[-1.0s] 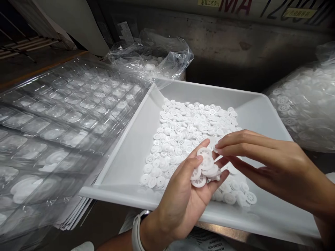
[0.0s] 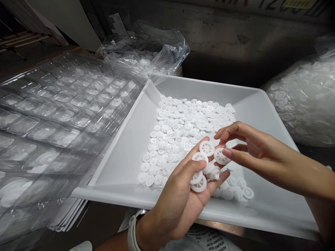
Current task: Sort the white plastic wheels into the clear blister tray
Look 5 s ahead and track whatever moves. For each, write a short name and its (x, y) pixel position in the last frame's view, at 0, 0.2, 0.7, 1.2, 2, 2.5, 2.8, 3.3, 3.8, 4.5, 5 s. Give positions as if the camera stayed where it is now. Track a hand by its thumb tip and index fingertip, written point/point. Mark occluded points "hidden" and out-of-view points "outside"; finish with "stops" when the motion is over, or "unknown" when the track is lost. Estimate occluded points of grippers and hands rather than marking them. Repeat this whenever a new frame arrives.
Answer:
handful of white plastic wheels: (206, 165) (205, 165) (203, 162) (201, 162) (201, 161) (196, 163) (195, 164) (195, 162) (191, 159) stops
left hand: (209, 157)/(208, 137) (206, 156)/(204, 136) (207, 157)/(203, 135) (206, 160)/(207, 136) (212, 165)/(196, 136) (193, 152)/(194, 135) (193, 153)/(196, 135) (190, 152)/(190, 134) (186, 151)/(186, 133) stops
right hand: (221, 152)/(218, 142) (221, 161)/(217, 149) (218, 159)/(212, 145) (219, 162)/(211, 141) (216, 161)/(205, 142) (215, 163)/(204, 148) (217, 182)/(208, 185) (228, 168)/(223, 171) (218, 168)/(215, 164) (213, 169)/(215, 138) (212, 172)/(208, 146)

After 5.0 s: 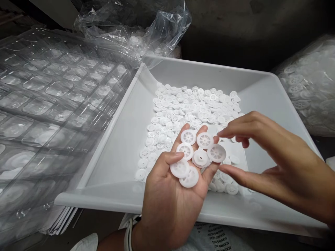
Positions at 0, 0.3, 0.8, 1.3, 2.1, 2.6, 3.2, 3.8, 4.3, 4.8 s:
handful of white plastic wheels: (196, 156) (199, 160) (197, 160) (197, 156) (193, 157) (196, 159) (202, 161) (198, 160) stops
left hand: (189, 147)/(187, 125) (194, 148)/(195, 128) (189, 149)/(194, 125) (194, 158)/(192, 124) (189, 156)/(193, 126) (191, 159)/(196, 127) (195, 163)/(199, 128) (189, 164)/(190, 125) (201, 173)/(190, 128) (200, 175)/(191, 126)
right hand: (221, 173)/(217, 142) (215, 169)/(210, 161) (227, 177)/(215, 182) (227, 186)/(215, 190) (213, 170)/(204, 154) (211, 170)/(207, 156) (220, 201)/(204, 193) (217, 201)/(208, 201) (219, 205)/(211, 201) (223, 200)/(211, 202)

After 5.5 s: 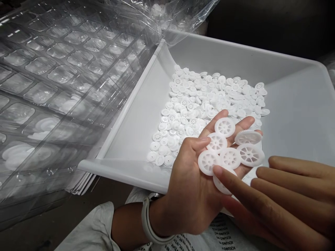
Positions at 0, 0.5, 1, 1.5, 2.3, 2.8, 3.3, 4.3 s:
handful of white plastic wheels: (229, 152) (230, 153) (230, 153) (230, 152) (225, 150) (240, 153) (262, 173) (267, 180)
left hand: (212, 134)/(227, 114) (213, 138)/(228, 115) (214, 138)/(228, 115) (212, 135)/(227, 115) (207, 127)/(219, 109) (228, 135)/(234, 110) unknown
right hand: (231, 202)/(218, 175) (232, 195)/(218, 169) (231, 208)/(214, 185) (237, 188)/(223, 165) unknown

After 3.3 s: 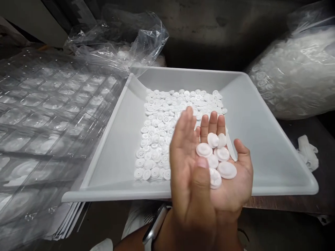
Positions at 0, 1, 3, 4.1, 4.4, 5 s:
handful of white plastic wheels: (216, 158) (217, 162) outside (143, 172) (181, 173) (176, 162)
right hand: (239, 140)/(222, 116) (240, 143)/(234, 133) unknown

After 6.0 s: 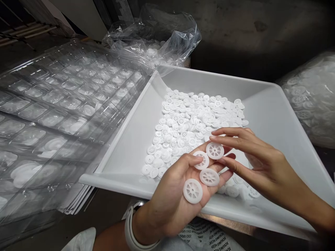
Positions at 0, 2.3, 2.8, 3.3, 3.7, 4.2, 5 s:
handful of white plastic wheels: (200, 176) (198, 173) (196, 173) (200, 165) (199, 164) (203, 161) (202, 156)
single white plastic wheel: (215, 150) (208, 148) (206, 147) (204, 146) (202, 145) (202, 145) (198, 142)
left hand: (208, 153)/(222, 131) (200, 151)/(214, 137) (191, 143)/(213, 135) (196, 149)/(209, 136) (196, 148)/(209, 136) (198, 151)/(209, 139) (195, 145)/(205, 129)

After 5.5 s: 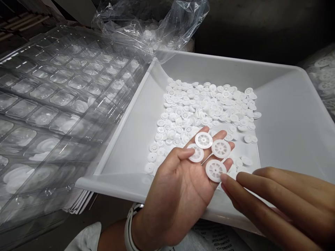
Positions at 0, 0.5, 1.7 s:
handful of white plastic wheels: (210, 156) (265, 188) (247, 192)
left hand: (201, 144)/(214, 125) (253, 177)/(251, 133) (196, 169)/(205, 139)

